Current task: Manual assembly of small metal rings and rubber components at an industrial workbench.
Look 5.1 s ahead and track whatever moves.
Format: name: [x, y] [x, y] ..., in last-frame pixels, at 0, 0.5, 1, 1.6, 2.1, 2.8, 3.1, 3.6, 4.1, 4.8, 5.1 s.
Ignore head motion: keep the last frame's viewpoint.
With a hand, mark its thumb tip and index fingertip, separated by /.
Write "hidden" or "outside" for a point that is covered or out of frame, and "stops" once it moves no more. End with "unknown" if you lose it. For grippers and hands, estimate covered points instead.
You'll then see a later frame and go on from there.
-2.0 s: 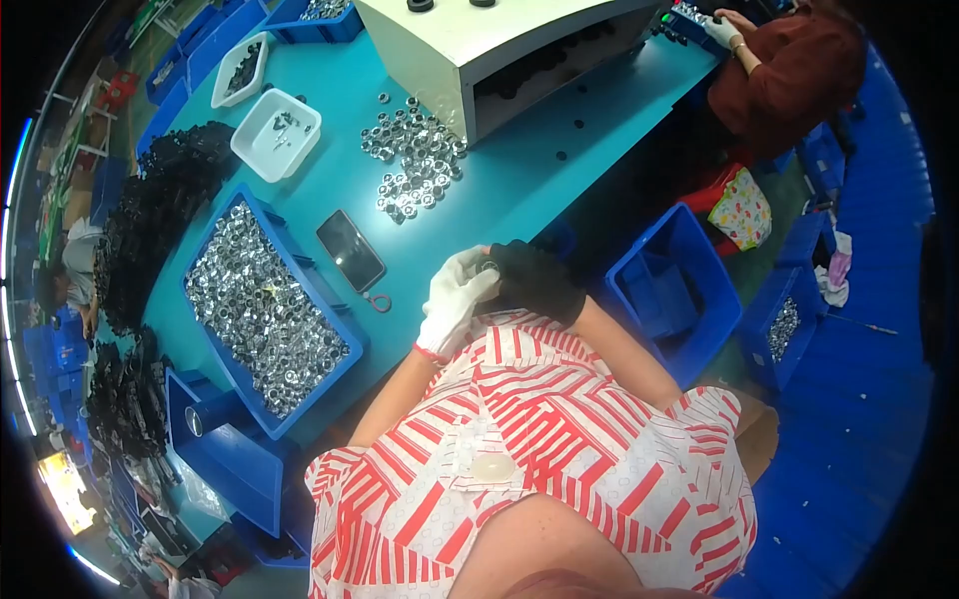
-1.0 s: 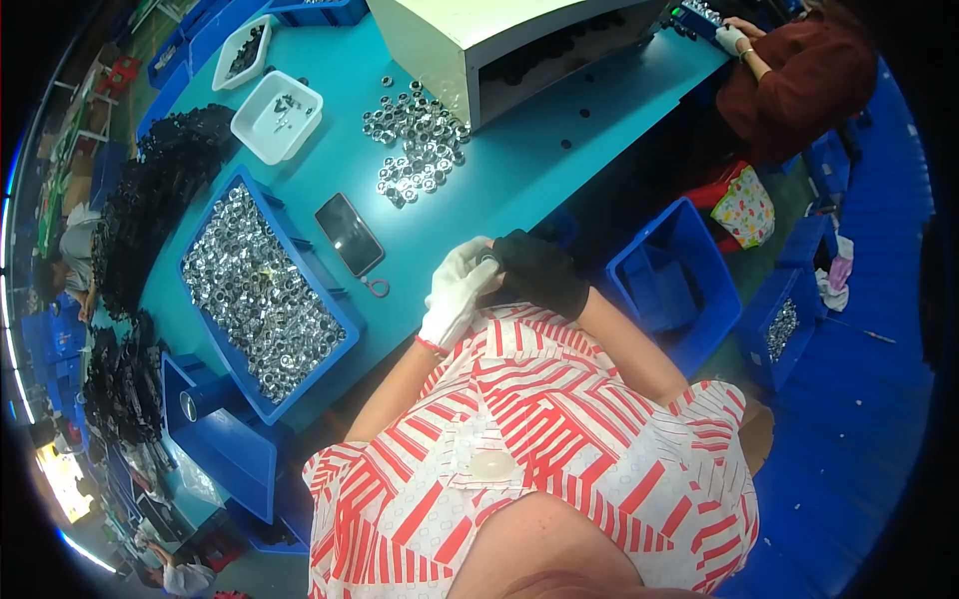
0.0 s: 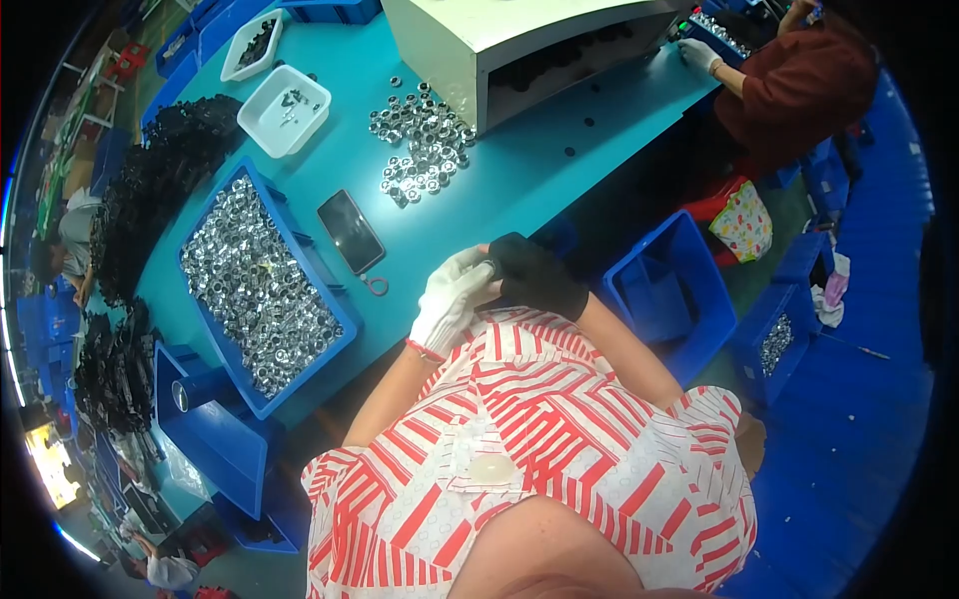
black rubber tire: hidden hidden hidden hidden hidden [504, 226] [495, 247] [432, 278] [403, 279] [473, 274] [472, 277]
chrome wheel hub: hidden hidden hidden hidden hidden hidden hidden hidden [448, 211] [467, 252] [479, 278]
left hand: [489, 265]/[495, 247] [487, 264]/[488, 247] [483, 265]/[487, 250] [427, 287]/[431, 279] [394, 322]/[397, 315] [469, 260]/[471, 251] [469, 263]/[476, 255] [420, 281]/[429, 270] [395, 288]/[401, 272] [470, 275]/[471, 260] [482, 281]/[468, 255]
right hand: [501, 282]/[490, 248] [495, 282]/[488, 251] [497, 279]/[500, 249] [522, 259]/[527, 242] [517, 93]/[520, 87] [524, 212]/[501, 224] [509, 248]/[499, 239] [460, 223]/[459, 210] [453, 213]/[453, 206] [483, 290]/[477, 272] [486, 289]/[481, 259]

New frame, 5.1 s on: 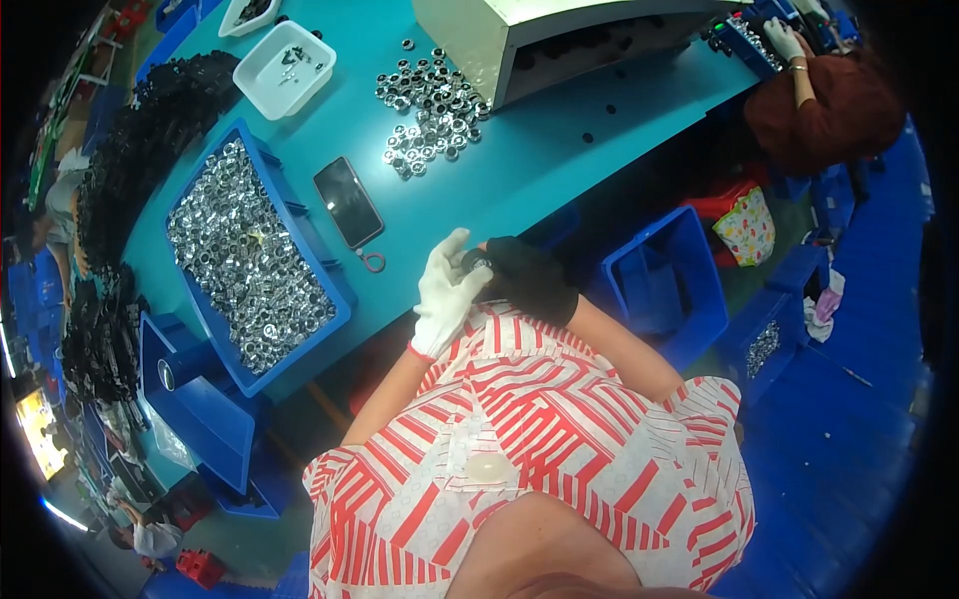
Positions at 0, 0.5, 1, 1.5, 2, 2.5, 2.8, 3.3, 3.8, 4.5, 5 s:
black rubber tire: [475, 262] [474, 267] [486, 260] [488, 260] [489, 267] [478, 266] [481, 268] [477, 253] [485, 260] [538, 260] hidden
chrome wheel hub: [482, 264] [484, 262] [486, 261] [488, 260] [485, 263] [482, 266] [481, 268] [477, 253] [485, 260] [537, 261] hidden
left hand: [487, 268]/[472, 238] [484, 270]/[474, 249] [482, 262]/[485, 249] [491, 266]/[495, 249] [491, 275]/[491, 255] [490, 272]/[481, 242] [486, 269]/[487, 249] [477, 255]/[487, 240] [469, 243]/[485, 242] [455, 243]/[460, 242] [495, 238]/[488, 196]
right hand: [489, 276]/[486, 244] [484, 281]/[484, 258] [487, 278]/[492, 253] [496, 282]/[495, 244] [494, 286]/[492, 258] [489, 287]/[485, 260] [488, 288]/[483, 255] [492, 273]/[481, 241] [494, 278]/[485, 242] [530, 259]/[538, 248] [574, 152]/[581, 131]

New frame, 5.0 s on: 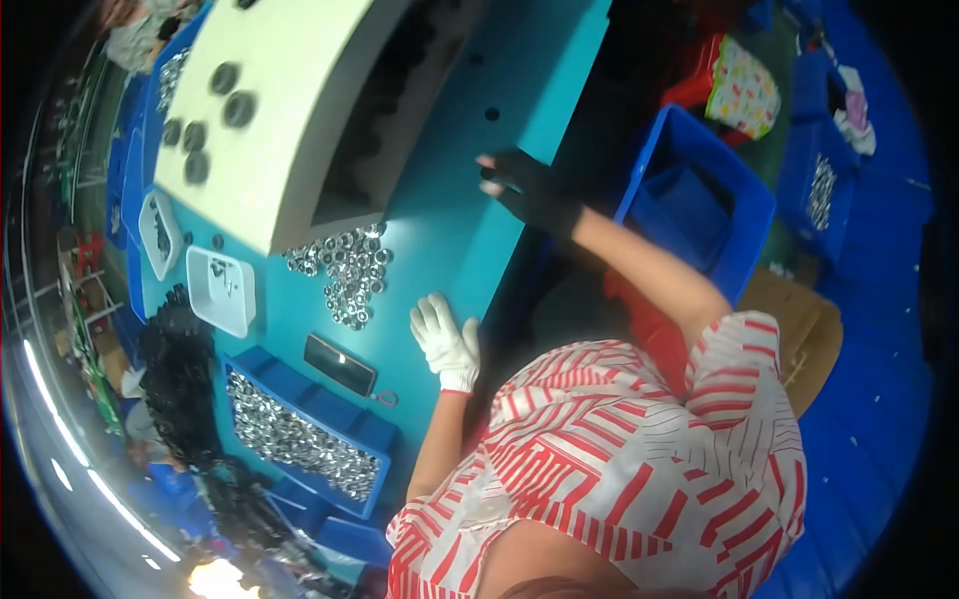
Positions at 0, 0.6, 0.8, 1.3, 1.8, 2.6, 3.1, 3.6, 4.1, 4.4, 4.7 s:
black rubber tire: hidden hidden hidden hidden hidden [432, 299] [424, 357] [420, 380] [420, 402] [405, 415] [406, 411]
chrome wheel hub: hidden hidden hidden hidden hidden hidden hidden hidden hidden [388, 296] [408, 327]
left hand: [471, 321]/[438, 295] [479, 329]/[440, 303] [480, 326]/[444, 300] [480, 322]/[444, 295] [480, 320]/[443, 292] [430, 326]/[425, 312] [412, 374]/[409, 352] [417, 392]/[394, 375] [405, 408]/[408, 383] [385, 423]/[387, 395] [389, 419]/[388, 392]
right hand: [490, 195]/[485, 163] [338, 174]/[325, 161] [346, 182]/[335, 168] [383, 189]/[375, 182] [429, 227]/[409, 220] [447, 306]/[434, 305] [443, 356]/[414, 341] [441, 376]/[410, 372] [396, 305]/[387, 293] [397, 295]/[393, 290] [414, 325]/[404, 321]

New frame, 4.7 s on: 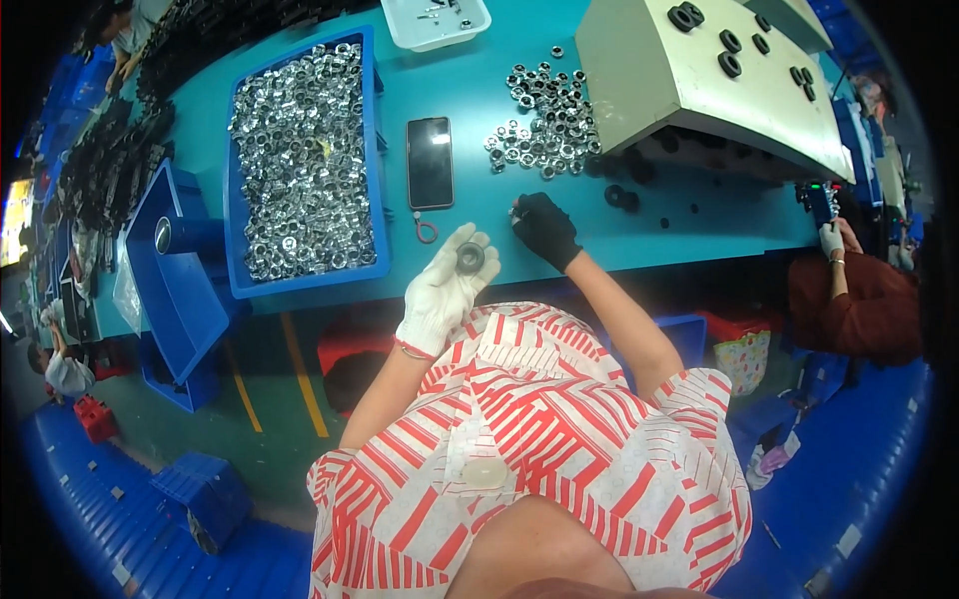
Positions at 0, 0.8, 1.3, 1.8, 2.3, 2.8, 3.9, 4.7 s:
black rubber tire: [470, 258] [495, 261] [522, 262] [548, 264] [574, 266] [537, 275] [537, 264] [534, 266]
left hand: [452, 244]/[474, 228] [504, 267]/[496, 235] [505, 269]/[497, 245] [526, 265]/[525, 249] [569, 257]/[568, 242] [549, 280]/[547, 265] [546, 267]/[544, 248] [535, 270]/[536, 251]
right hand: [520, 217]/[519, 206] [503, 283]/[503, 248] [493, 285]/[495, 259] [509, 290]/[520, 262] [574, 284]/[582, 252] [543, 295]/[546, 274] [537, 284]/[544, 257] [533, 286]/[536, 259]

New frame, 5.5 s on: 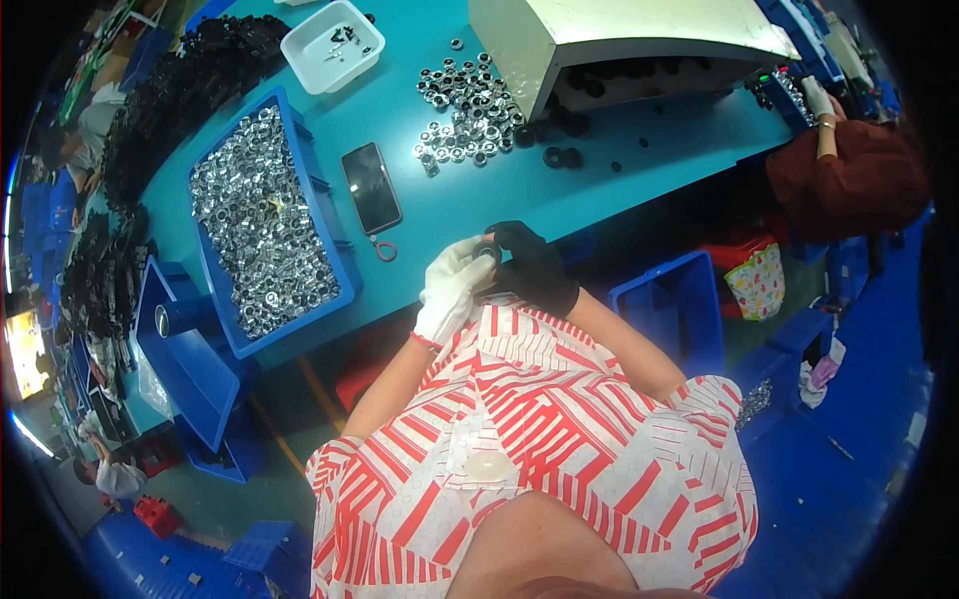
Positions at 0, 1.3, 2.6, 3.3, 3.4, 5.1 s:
black rubber tire: [489, 255] [537, 254] hidden hidden hidden hidden
chrome wheel hub: [489, 253] [537, 254] hidden hidden hidden hidden
black rubber tire: [553, 156] [553, 156] [553, 156] [554, 159] [553, 160] [473, 256]
chrome wheel hub: hidden hidden [478, 164] [508, 189] stops
left hand: [490, 258]/[487, 238] [462, 253]/[472, 249] [434, 290]/[442, 284] [449, 278]/[458, 273] [451, 277]/[460, 272] [456, 255]/[475, 241]
right hand: [497, 269]/[493, 238] [552, 245]/[535, 250] [485, 181]/[486, 175] [558, 174]/[558, 151] [554, 178]/[551, 157] [492, 274]/[482, 242]

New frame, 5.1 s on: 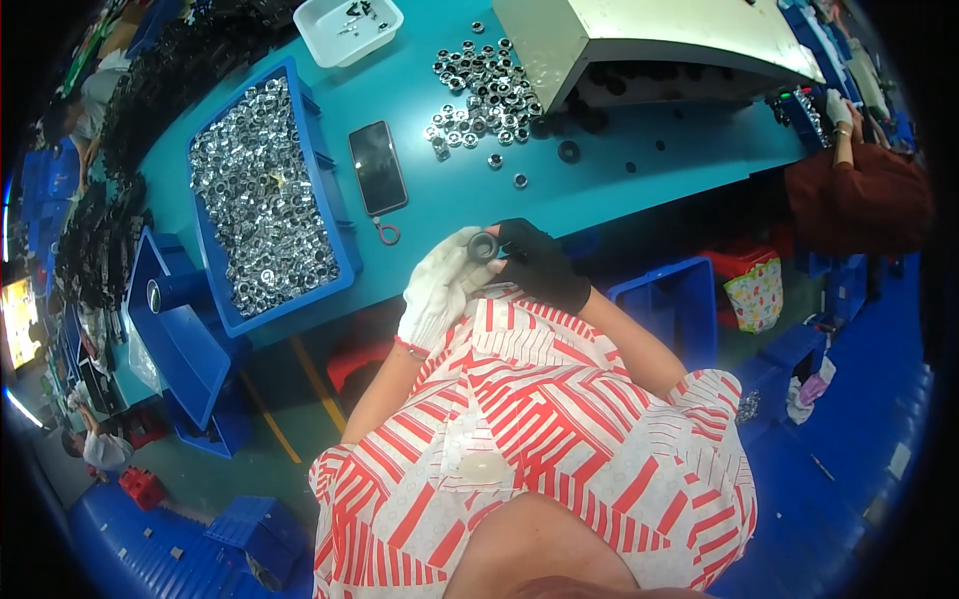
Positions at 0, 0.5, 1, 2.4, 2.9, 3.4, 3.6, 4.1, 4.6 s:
black rubber tire: [482, 247] [482, 249] [491, 251] [461, 252] [459, 255] [458, 262] [463, 266] [472, 267] [475, 254]
chrome wheel hub: [520, 180] [520, 180] [520, 180] [475, 250] [470, 256] [472, 264] [475, 269] hidden hidden
left hand: [464, 245]/[484, 231] [462, 248]/[481, 235] [477, 266]/[485, 232] [458, 260]/[469, 240] [462, 260]/[467, 241] [477, 270]/[457, 237] [481, 274]/[457, 231] [484, 270]/[474, 251] [475, 253]/[472, 236]
right hand: [499, 266]/[491, 233] [498, 267]/[491, 235] [497, 269]/[492, 239] [483, 265]/[479, 239] [483, 267]/[480, 247] [480, 279]/[475, 255] [481, 277]/[479, 253] [485, 273]/[485, 257] [488, 266]/[486, 245]

